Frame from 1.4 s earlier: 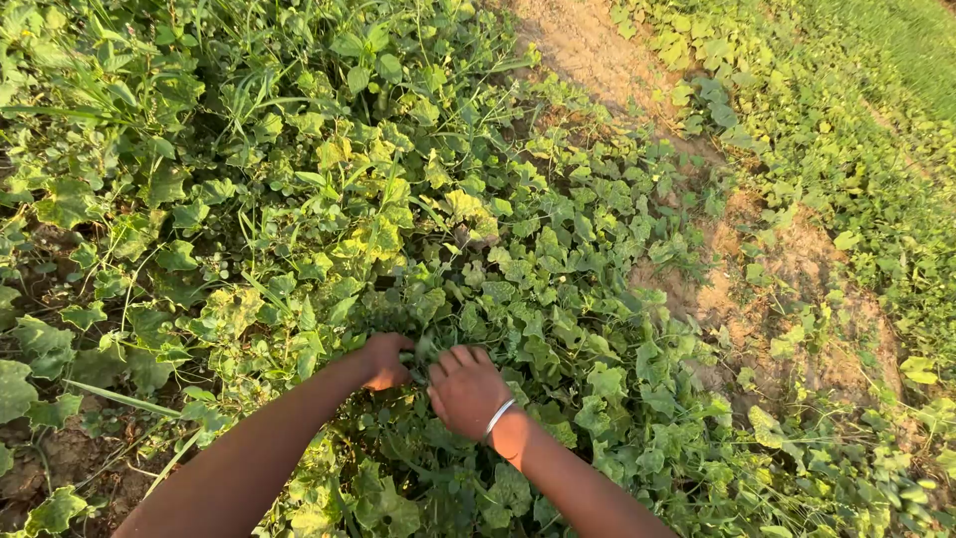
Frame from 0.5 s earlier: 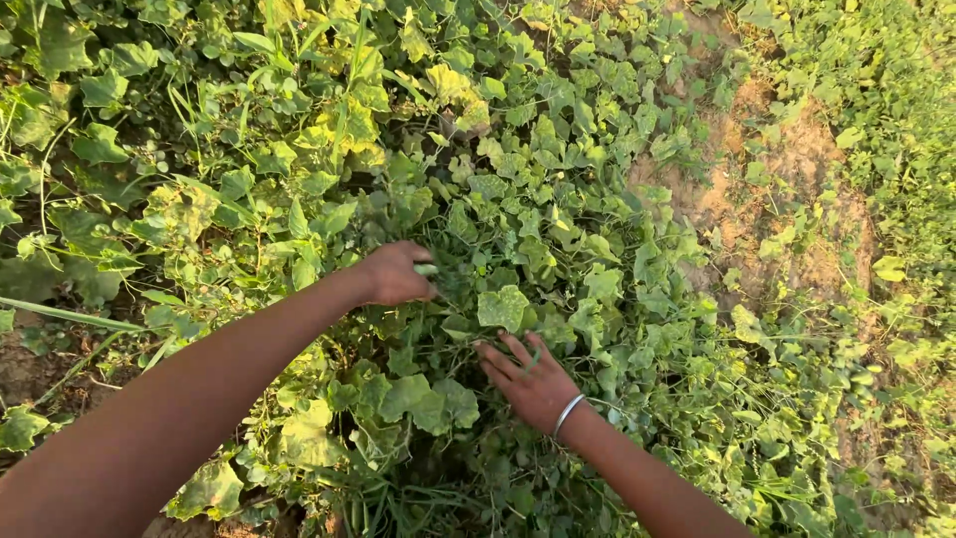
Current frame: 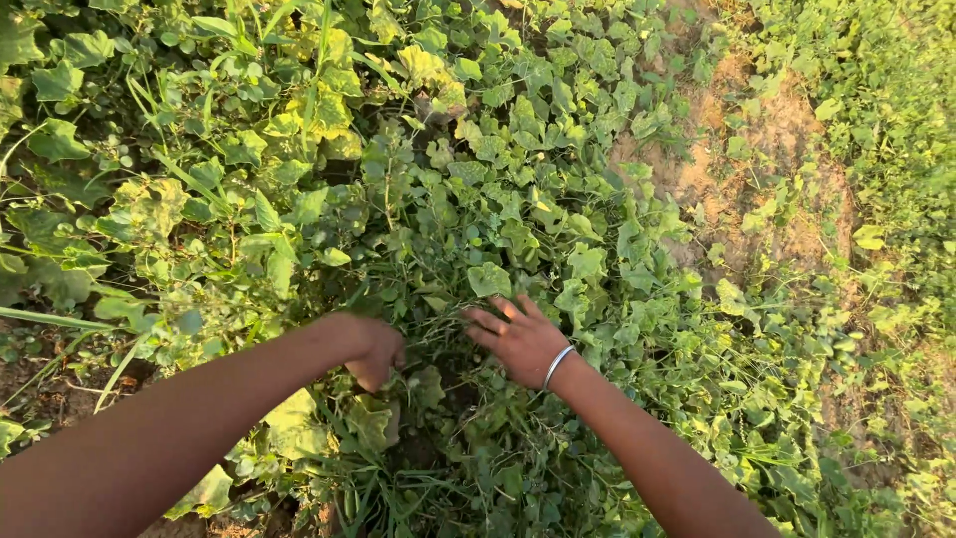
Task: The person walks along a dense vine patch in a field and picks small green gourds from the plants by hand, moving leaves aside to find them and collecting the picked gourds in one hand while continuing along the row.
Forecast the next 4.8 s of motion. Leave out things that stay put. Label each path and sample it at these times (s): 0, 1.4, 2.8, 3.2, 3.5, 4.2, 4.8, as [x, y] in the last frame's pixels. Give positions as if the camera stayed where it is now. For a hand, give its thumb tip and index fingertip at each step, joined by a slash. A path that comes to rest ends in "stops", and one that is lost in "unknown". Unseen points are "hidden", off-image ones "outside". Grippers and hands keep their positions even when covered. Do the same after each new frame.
handful of small green gourds: hidden [383, 266] [354, 262] [360, 273] [349, 274] [345, 297] [211, 249]
left hand: [352, 378]/[398, 366] [358, 295]/[390, 253] [342, 293]/[371, 258] [349, 300]/[379, 259] [337, 303]/[377, 259] [356, 318]/[401, 280] [216, 269]/[224, 255]
right hand: [501, 360]/[464, 327] [519, 243]/[518, 256] [606, 370]/[613, 371] [572, 284]/[583, 280] [587, 256]/[599, 261] [434, 256]/[455, 193] [347, 272]/[362, 240]

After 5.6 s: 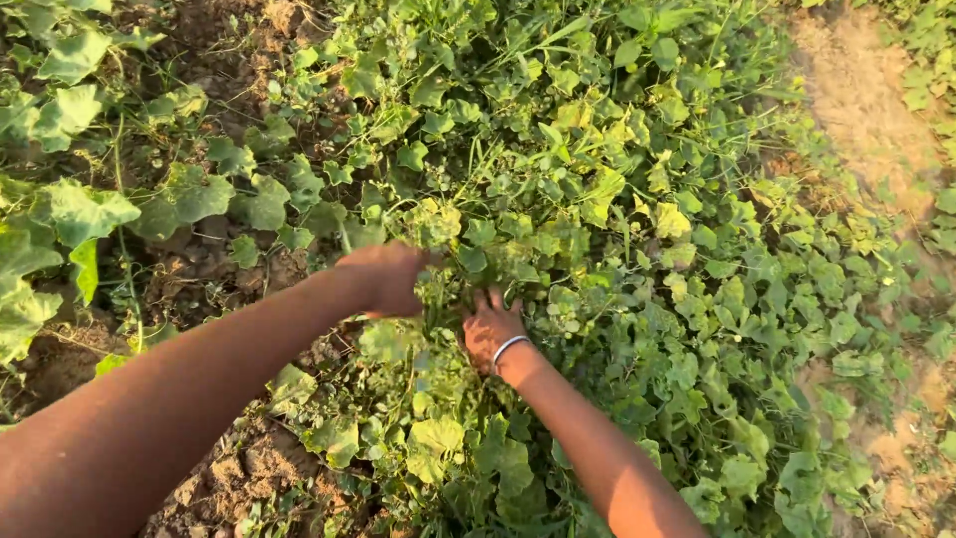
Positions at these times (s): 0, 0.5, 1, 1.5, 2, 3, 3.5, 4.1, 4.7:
small green gourd: hidden hidden hidden hidden hidden [486, 236] [512, 249] [541, 291] hidden
left hand: [414, 313]/[446, 262] [418, 335]/[441, 288] [408, 352]/[407, 330] [398, 370]/[402, 357] [399, 368]/[406, 345] [415, 347]/[419, 339] [390, 321]/[405, 309] [400, 308]/[421, 298] [405, 271]/[416, 260]
right hand: [469, 332]/[464, 313] [484, 313]/[477, 307] [468, 294]/[453, 280] [480, 279]/[486, 285] [481, 253]/[485, 264] [498, 235]/[497, 240] [521, 247]/[519, 249] [537, 265]/[537, 276] [561, 287]/[564, 292]

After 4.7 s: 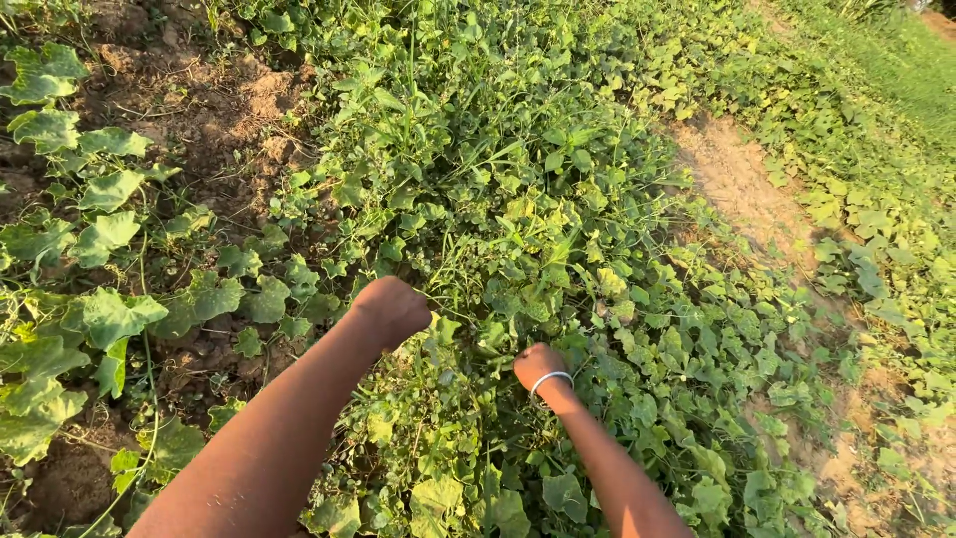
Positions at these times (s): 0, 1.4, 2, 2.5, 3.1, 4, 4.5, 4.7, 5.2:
handful of small green gourds: hidden hidden hidden hidden hidden hidden [444, 285] [452, 259] [494, 350]
small green gourd: hidden [518, 373] [468, 355] [467, 346] [480, 347] [505, 385] [513, 367] [517, 353] hidden
left hand: [385, 339]/[394, 330] [434, 383]/[467, 320] [423, 408]/[441, 380] [425, 400]/[425, 397] [409, 387]/[417, 378] [405, 378]/[422, 374] [453, 303]/[445, 288] [475, 271]/[471, 270] [501, 352]/[473, 347]
right hand: [523, 357]/[526, 363] [519, 360]/[512, 365] [466, 352]/[469, 345] [466, 351]/[466, 335] [485, 328]/[478, 336] [497, 355]/[483, 353] [508, 336]/[496, 335] [522, 313]/[510, 311] [521, 330]/[490, 337]

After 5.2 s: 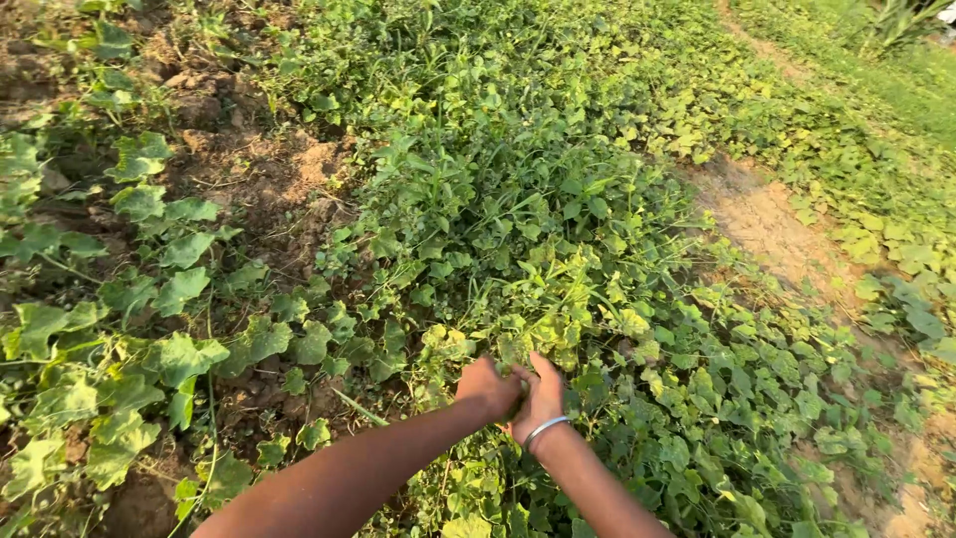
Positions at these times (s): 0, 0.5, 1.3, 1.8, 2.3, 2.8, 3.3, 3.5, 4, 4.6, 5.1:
handful of small green gourds: [511, 377] hidden hidden [503, 392] [496, 405] [485, 402] [489, 412] [483, 409] [460, 421] [439, 413] [449, 410]
left hand: [517, 378]/[491, 376] [511, 355]/[497, 380] [509, 356]/[489, 378] [502, 356]/[485, 378] [506, 368]/[489, 390] [489, 370]/[480, 391] [489, 374]/[471, 393] [486, 371]/[476, 396] [485, 380]/[469, 401] [462, 399]/[451, 420] [469, 392]/[465, 416]
right hand: [535, 354]/[507, 364] [517, 345]/[499, 357] [511, 341]/[496, 359] [521, 347]/[490, 366] [511, 352]/[480, 374] [505, 383]/[496, 368] [492, 417]/[493, 388] [485, 407]/[483, 393] [473, 420]/[469, 413] [479, 409]/[479, 404] [484, 406]/[481, 390]

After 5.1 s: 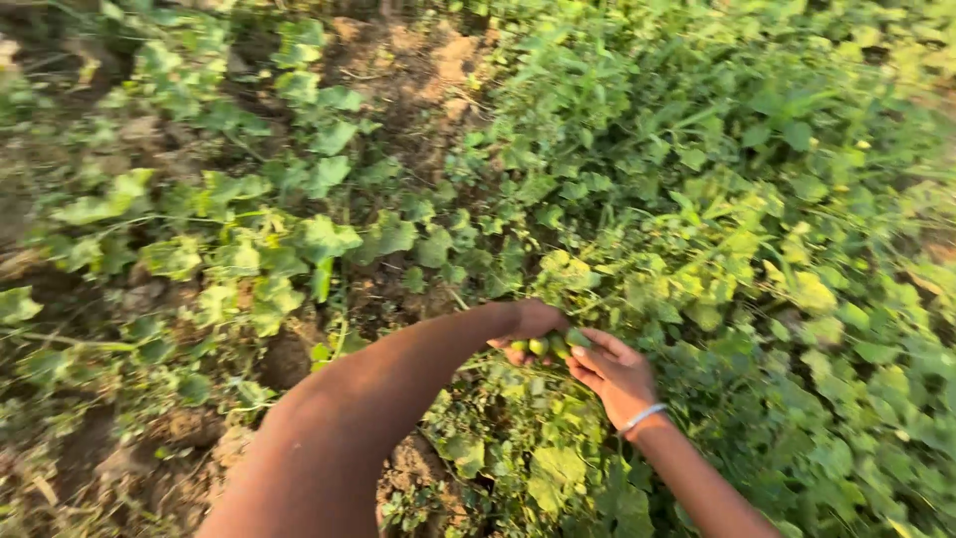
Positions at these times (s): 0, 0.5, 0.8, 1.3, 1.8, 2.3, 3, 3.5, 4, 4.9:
handful of small green gourds: [545, 345] [568, 341] [560, 352] [551, 357] [531, 318] [643, 371] [571, 417] [603, 410] [650, 416] [594, 425]
left hand: [570, 333]/[560, 355] [589, 313]/[576, 348] [597, 336]/[576, 355] [583, 332]/[555, 352] [574, 307]/[534, 309] [695, 361]/[666, 368] [605, 431]/[579, 424] [633, 425]/[609, 417] [685, 427]/[658, 420] [630, 436]/[600, 427]
right hand: [581, 350]/[581, 334] [590, 347]/[593, 329] [585, 355]/[580, 336] [575, 355]/[574, 337] [583, 365]/[574, 355] [671, 385]/[662, 377] outside outside outside outside

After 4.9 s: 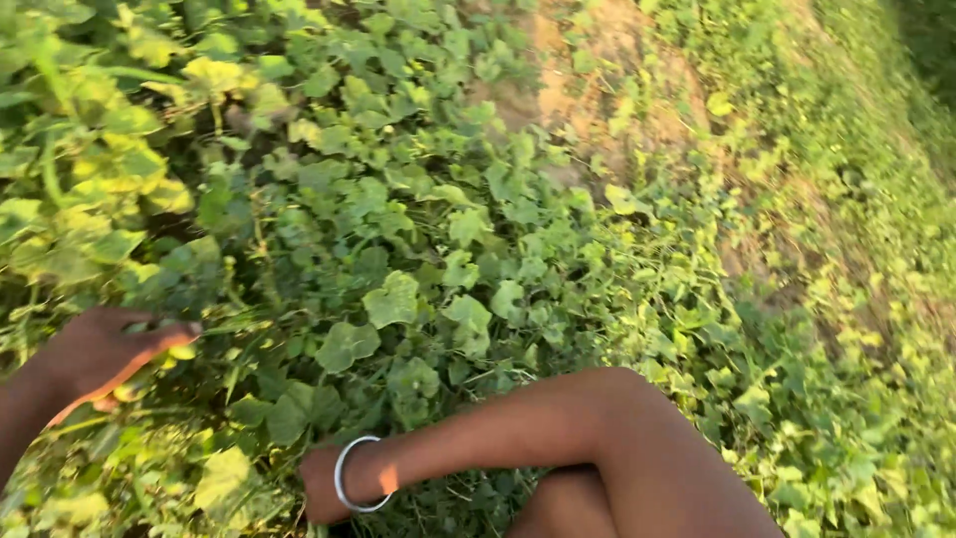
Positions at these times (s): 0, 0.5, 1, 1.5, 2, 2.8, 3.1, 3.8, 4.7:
handful of small green gourds: [154, 356] [132, 361] [184, 337] [226, 292] [228, 249] [252, 264] [246, 261] [252, 250] [244, 250]
left hand: [196, 329]/[172, 340] [209, 331]/[182, 336] [225, 317]/[184, 313] [229, 256]/[229, 272] [267, 240]/[241, 248] [285, 256]/[254, 236] [276, 251]/[246, 234] [271, 250]/[236, 225] [247, 243]/[218, 211]

